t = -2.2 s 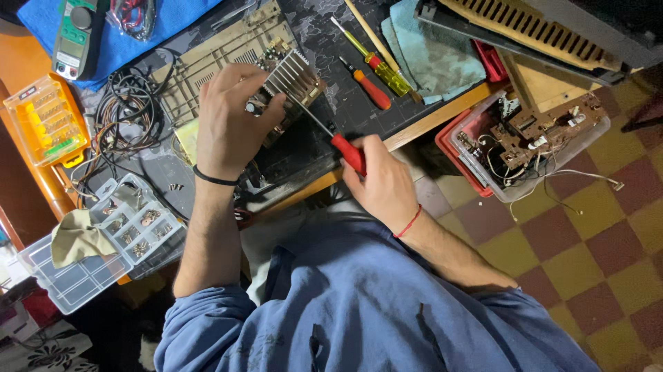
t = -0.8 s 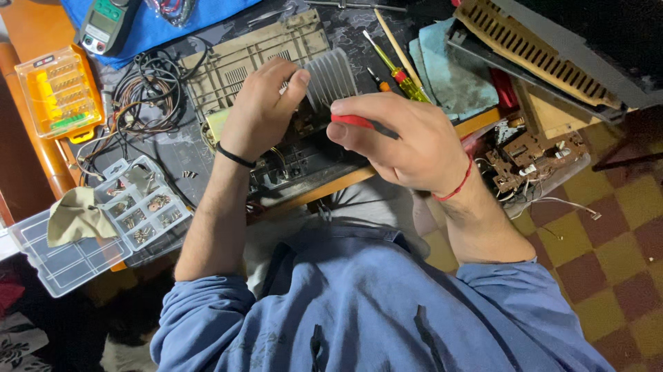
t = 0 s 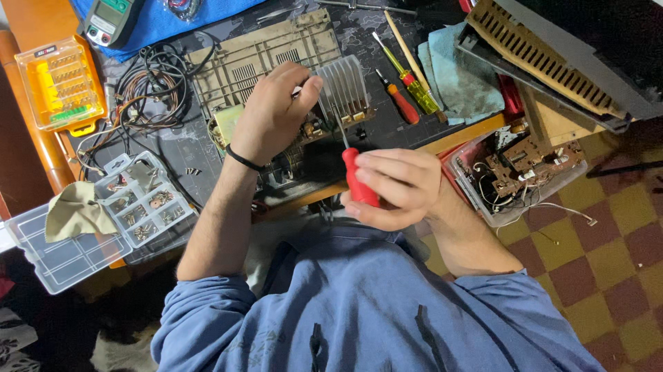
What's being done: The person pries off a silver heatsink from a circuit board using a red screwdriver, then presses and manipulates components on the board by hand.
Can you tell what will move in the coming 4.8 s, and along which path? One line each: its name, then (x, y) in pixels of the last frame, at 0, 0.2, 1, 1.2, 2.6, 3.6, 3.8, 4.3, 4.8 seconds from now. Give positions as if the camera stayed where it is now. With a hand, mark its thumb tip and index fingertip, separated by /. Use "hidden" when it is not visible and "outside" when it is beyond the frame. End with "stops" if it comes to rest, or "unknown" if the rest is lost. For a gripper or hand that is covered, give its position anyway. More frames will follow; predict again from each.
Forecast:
large red-handled screwdriver: (351, 160) (350, 163) (354, 166) (353, 163) (370, 137) (370, 126) (370, 128) (370, 126) (370, 122)
circuit board with silver heatsink: (331, 98) (332, 100) (333, 108) (335, 105) (331, 72) (328, 68) stops
left hand: (318, 79)/(303, 101) (320, 86)/(305, 103) (323, 92)/(317, 99) (325, 90)/(319, 94) (326, 83)/(318, 60) (322, 79)/(311, 56) (320, 77)/(324, 33) stops
right hand: (345, 197)/(349, 207) (339, 205)/(343, 214) (357, 214)/(359, 212) (341, 192)/(355, 212) (364, 154)/(385, 143) (373, 129)/(383, 122) (374, 145)/(384, 131) (355, 140)/(381, 124) (381, 125)/(375, 115)

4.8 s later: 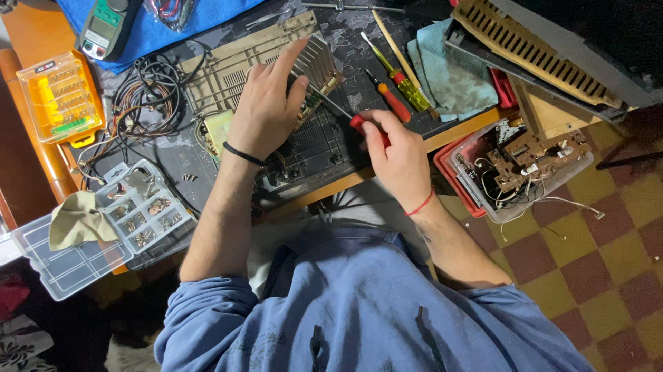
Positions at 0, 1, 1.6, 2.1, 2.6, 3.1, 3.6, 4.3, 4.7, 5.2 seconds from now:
large red-handled screwdriver: (357, 123) (360, 133) (363, 129) (362, 130) (361, 129) (362, 125) (362, 128) (360, 131) (359, 133) (361, 142)
circuit board with silver heatsink: (312, 68) (312, 78) (312, 77) (312, 76) (310, 76) (310, 75) (310, 75) (310, 75) (309, 75) (312, 82)
left hand: (302, 80)/(304, 42) (307, 95)/(305, 60) (306, 102)/(303, 57) (304, 102)/(302, 56) (304, 101)/(303, 55) (305, 101)/(301, 54) (305, 101)/(302, 55) (305, 102)/(302, 56) (302, 103)/(301, 58) (304, 104)/(301, 73)
right hand: (368, 126)/(363, 116) (363, 148)/(379, 134) (359, 148)/(382, 130) (369, 140)/(385, 148) (362, 141)/(380, 139) (363, 141)/(379, 126) (370, 143)/(381, 133) (358, 145)/(377, 139) (363, 149)/(375, 136) (350, 160)/(371, 139)

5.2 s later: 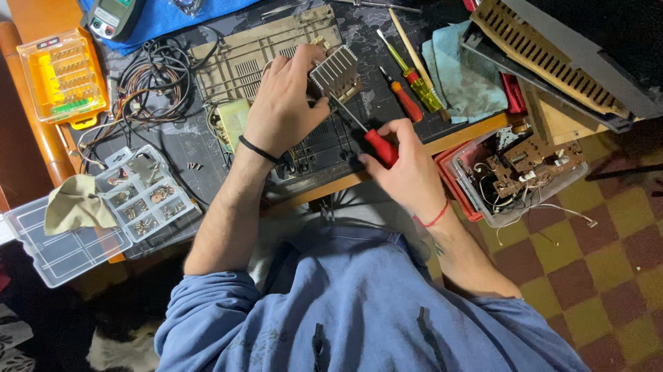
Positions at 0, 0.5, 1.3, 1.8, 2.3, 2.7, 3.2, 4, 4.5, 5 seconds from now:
left hand: (319, 98)/(319, 66) (317, 99)/(317, 68) (311, 109)/(320, 80) (318, 103)/(320, 78) (318, 99)/(316, 68) (319, 99)/(314, 72) (317, 98)/(313, 75) (319, 100)/(314, 69) stops
right hand: (361, 157)/(383, 136) (375, 143)/(377, 130) (355, 170)/(388, 164) (364, 164)/(387, 162) (356, 156)/(386, 138) (374, 134)/(378, 142) (371, 134)/(382, 139) (352, 152)/(382, 132) (381, 138)/(386, 125) (392, 158)/(399, 139)

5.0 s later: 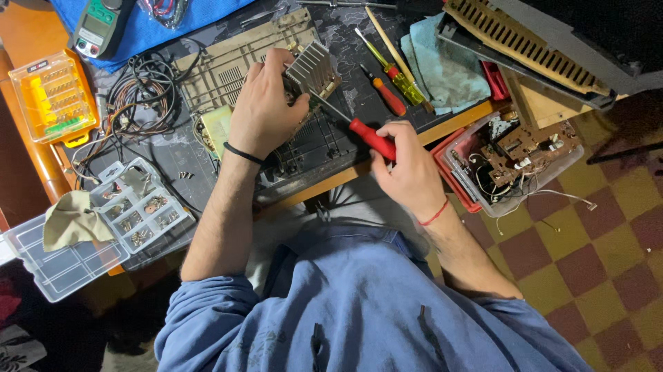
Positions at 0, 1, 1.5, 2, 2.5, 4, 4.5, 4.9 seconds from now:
large red-handled screwdriver: (357, 127) (356, 129) (358, 122) (355, 125) (353, 129) (356, 128) (348, 132) (345, 147)
left hand: (300, 97)/(290, 71) (301, 99)/(289, 72) (300, 97)/(289, 70) (301, 96)/(288, 70) (300, 98)/(288, 70) (300, 98)/(290, 74) (296, 101)/(288, 73) (294, 109)/(290, 86)
right hand: (376, 154)/(382, 134) (358, 148)/(381, 133) (364, 142)/(382, 130) (363, 145)/(382, 141) (361, 150)/(374, 133) (360, 147)/(377, 135) (353, 158)/(369, 139) (338, 168)/(378, 174)

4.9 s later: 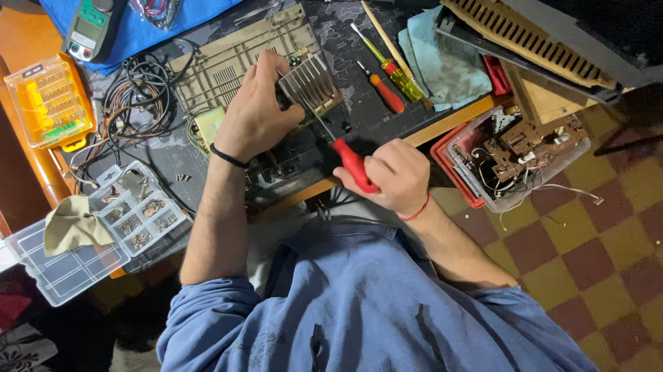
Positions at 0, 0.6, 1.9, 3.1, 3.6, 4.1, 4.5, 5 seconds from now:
large red-handled screwdriver: (341, 148) (347, 142) (350, 124) (347, 128) (349, 131) (344, 132) (348, 129) (348, 129)
circuit board with silver heatsink: (304, 85) (305, 81) (300, 71) stops
left hand: (288, 110)/(284, 86) (294, 107)/(290, 77) (297, 97)/(286, 57) (297, 99)/(286, 61) stops
right hand: (335, 169)/(375, 175) (348, 162)/(366, 148) (355, 142)/(372, 135) (353, 142)/(368, 141) (365, 157)/(366, 135) (347, 159)/(365, 135) (365, 140)/(377, 152) (357, 147)/(370, 137)

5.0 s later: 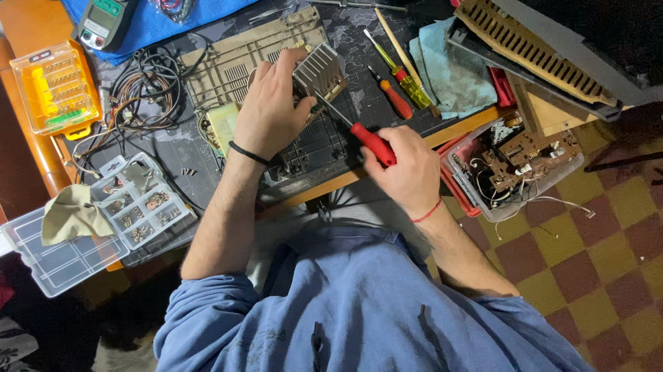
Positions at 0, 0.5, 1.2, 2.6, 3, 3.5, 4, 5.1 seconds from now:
right hand: (366, 148)/(379, 140) (352, 161)/(379, 139) (364, 159)/(375, 137) (363, 144)/(373, 134) (348, 153)/(376, 132) (368, 135)/(369, 127) (362, 144)/(378, 134) (357, 139)/(376, 128)

